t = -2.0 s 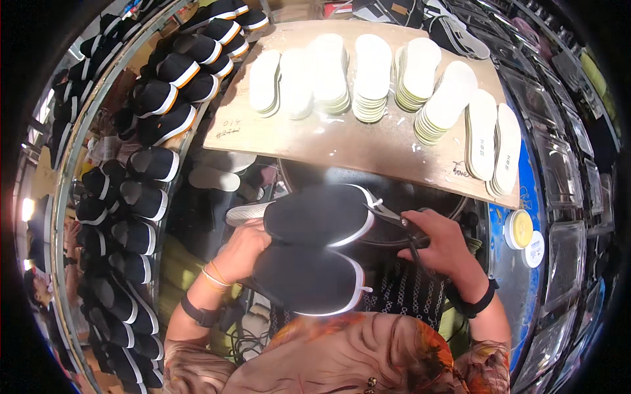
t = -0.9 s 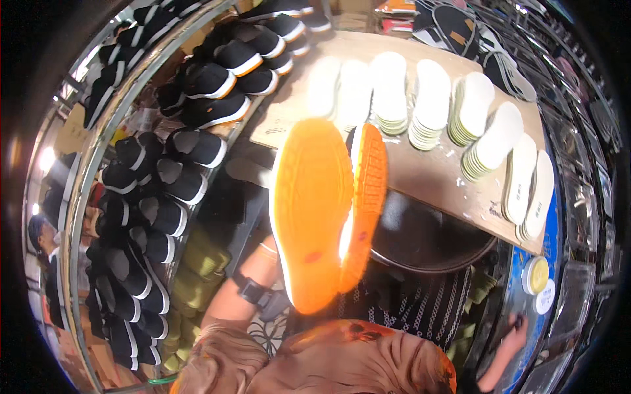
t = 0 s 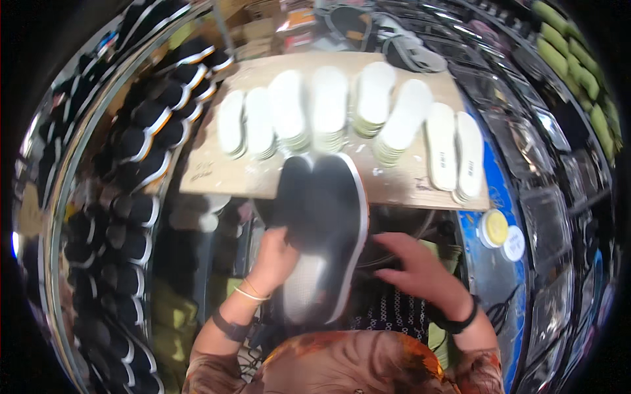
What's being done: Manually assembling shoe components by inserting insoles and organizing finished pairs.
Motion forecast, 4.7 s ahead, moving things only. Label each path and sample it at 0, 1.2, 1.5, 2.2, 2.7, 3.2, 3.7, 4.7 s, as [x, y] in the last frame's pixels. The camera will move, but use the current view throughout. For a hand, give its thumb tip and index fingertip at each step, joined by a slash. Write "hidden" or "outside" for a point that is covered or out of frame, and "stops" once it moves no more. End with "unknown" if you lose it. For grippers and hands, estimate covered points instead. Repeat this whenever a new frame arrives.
pair of black shoes with orange soles: [320, 236] [331, 236] [331, 236] [331, 236] [331, 236] [328, 236] [331, 223] [226, 260]
white insole with green underside: [375, 92] [374, 94] [370, 93] [220, 225] [264, 298] [289, 264] [298, 235] [230, 256]
white insole with green underside: [406, 114] [407, 112] [405, 117] [452, 129] [362, 299] [338, 275] [344, 251] hidden
left hand: [299, 241]/[299, 232] [374, 136]/[378, 126] [366, 96]/[366, 88] [152, 211]/[170, 212] [274, 350]/[274, 333] [287, 302]/[295, 281] [307, 270]/[301, 269] [214, 259]/[209, 258]
right hand: [385, 273]/[386, 240] [401, 158]/[403, 147] [398, 160]/[406, 152] [524, 151]/[530, 130] [409, 330]/[402, 318] [355, 309]/[333, 302] [354, 290]/[352, 278] [370, 264]/[362, 246]

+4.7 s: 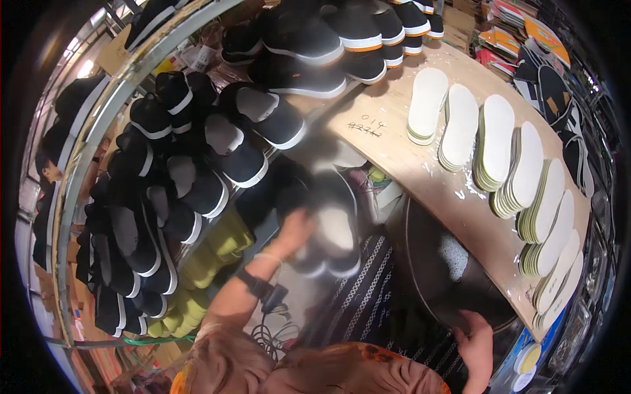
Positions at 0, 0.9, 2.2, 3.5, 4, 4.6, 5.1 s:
pair of black shoes with orange soles: [320, 222] [272, 189] [267, 182] hidden hidden hidden hidden
pair of black shoes with white-rimmed dark soles: hidden hidden hidden hidden hidden [539, 373] [473, 287]
left hand: [313, 218]/[306, 209] [294, 202]/[274, 188] [272, 208]/[254, 200] [432, 276]/[422, 267] [431, 277]/[424, 271] [479, 346]/[492, 310] [438, 272]/[441, 252]
right hand: [460, 333]/[466, 314] [464, 338]/[471, 321] [478, 344]/[487, 327] unknown

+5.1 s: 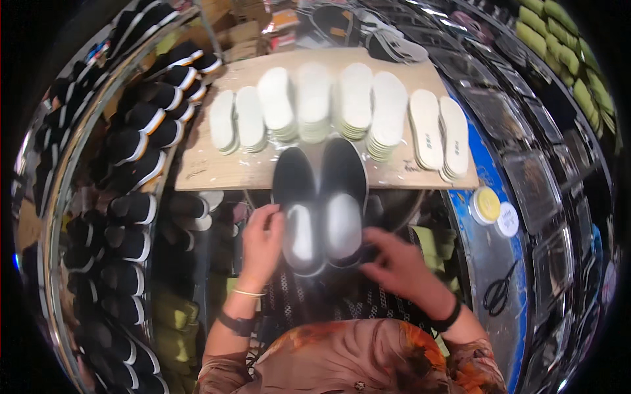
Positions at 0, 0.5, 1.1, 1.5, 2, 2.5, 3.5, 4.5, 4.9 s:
black scissors: [499, 292] [502, 289] [454, 247] [337, 209] [353, 223] [472, 245] [504, 298] stops
pair of black shoes with white-rimmed dark soles: [320, 205] [321, 202] [249, 236] [262, 252] [296, 252] [271, 227] [321, 213] [322, 199] [322, 199]
left hand: [284, 218]/[276, 204] [331, 203]/[311, 219] [255, 235]/[262, 228] [266, 248]/[272, 234] [282, 270]/[289, 253] [275, 240]/[288, 228] [315, 241]/[310, 227] [438, 165]/[431, 151] [432, 168]/[431, 151]
right hand: [375, 263]/[377, 241] [500, 297]/[513, 287] [451, 248]/[444, 230] [324, 227]/[333, 196] [344, 251]/[352, 217] [472, 249]/[481, 237] [374, 246]/[373, 212] [450, 175]/[450, 166] [455, 171]/[453, 164]

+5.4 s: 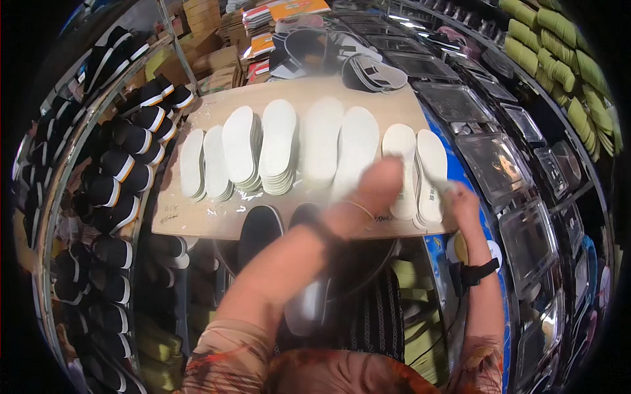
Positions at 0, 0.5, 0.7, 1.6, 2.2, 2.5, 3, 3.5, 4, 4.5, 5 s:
cream insole with printed text: [396, 163] [252, 292] [259, 290] [260, 299] [273, 291] [272, 288] [270, 282] hidden hidden hidden hidden
cream insole with printed text: [434, 175] [297, 286] [285, 259] [311, 310] [313, 294] [306, 282] [316, 283] hidden hidden hidden hidden
left hand: [395, 176]/[395, 170] [249, 338]/[247, 318] [276, 320]/[256, 287] [271, 305]/[269, 302] [277, 257]/[274, 260] [275, 276]/[271, 260] [320, 316]/[306, 295] unknown
right hand: [450, 191]/[449, 184] [340, 329]/[327, 317] [312, 322]/[303, 290] [323, 317]/[322, 313] [308, 264]/[310, 265] [321, 283]/[321, 279] [349, 242]/[351, 243] [345, 256]/[349, 252] [354, 256]/[355, 253] [344, 258]/[348, 257] [532, 349]/[538, 342]

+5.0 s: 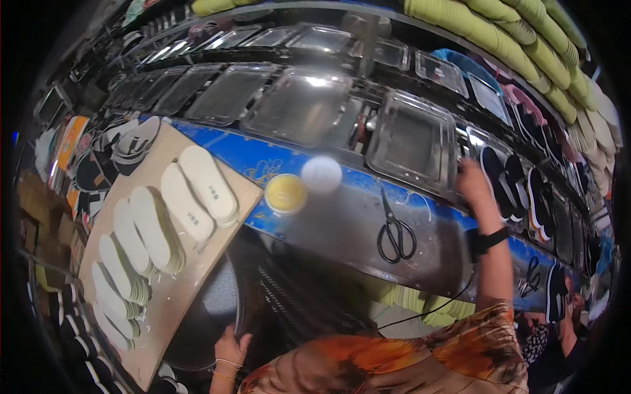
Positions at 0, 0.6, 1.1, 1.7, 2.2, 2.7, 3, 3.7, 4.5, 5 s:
black scissors: [394, 232] [394, 232] [394, 232] [394, 232] [394, 232] [396, 226] [402, 220] [204, 336] [248, 319] [221, 358]
pair of black shoes with black treaded soles: [503, 184] [495, 182] [362, 130] [167, 374] [185, 343] [191, 335] [190, 338] [201, 386] [177, 377] [172, 373]
left hand: [246, 337]/[233, 327] [246, 333]/[236, 332] [209, 336]/[209, 320] [160, 387]/[165, 364] [188, 347]/[191, 342] [195, 335]/[199, 348] [193, 354]/[195, 359] outside/[191, 390] [188, 386]/[186, 379] [178, 376]/[175, 368]
right hand: [465, 182]/[465, 170] [525, 199]/[526, 192] [428, 181]/[417, 156] [211, 375]/[198, 364] [216, 321]/[212, 303] [400, 232]/[406, 223] [416, 221]/[417, 199] [229, 339]/[205, 322] [261, 326]/[250, 308] [247, 360]/[222, 341]

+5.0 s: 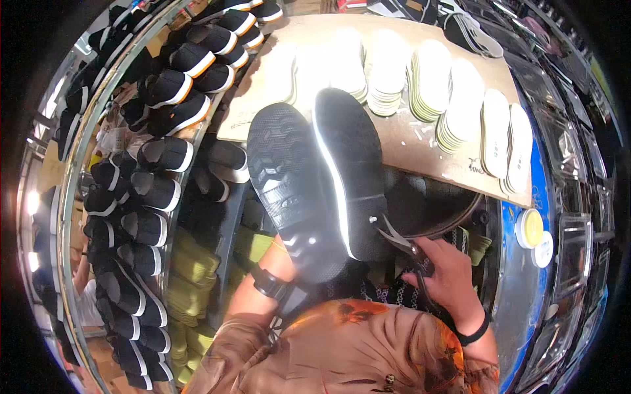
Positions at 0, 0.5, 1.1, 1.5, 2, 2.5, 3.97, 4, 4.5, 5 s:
black scissors: [409, 251] [405, 248] [408, 257] [460, 261] hidden hidden hidden hidden hidden hidden
pair of black shoes with black treaded soles: [317, 182] [320, 187] [336, 185] [363, 181] [256, 143] [71, 53] hidden hidden hidden hidden
pair of black shoes with orange soles: hidden hidden hidden hidden hidden hidden [545, 377] [544, 378] [573, 342] [366, 185]
left hand: [316, 190]/[326, 182] [320, 190]/[331, 181] [336, 199]/[338, 189] [355, 213]/[344, 200] [272, 209]/[238, 161] [80, 51]/[76, 50] [391, 242]/[393, 209] [390, 242]/[391, 209] [410, 246]/[414, 218] [332, 191]/[320, 182]
right hand: [408, 275]/[420, 241] [400, 270]/[410, 239] [403, 275]/[407, 249] [442, 259]/[450, 239] [450, 245]/[456, 227] [423, 205]/[431, 190] [530, 389]/[547, 385] [532, 385]/[549, 383] unknown

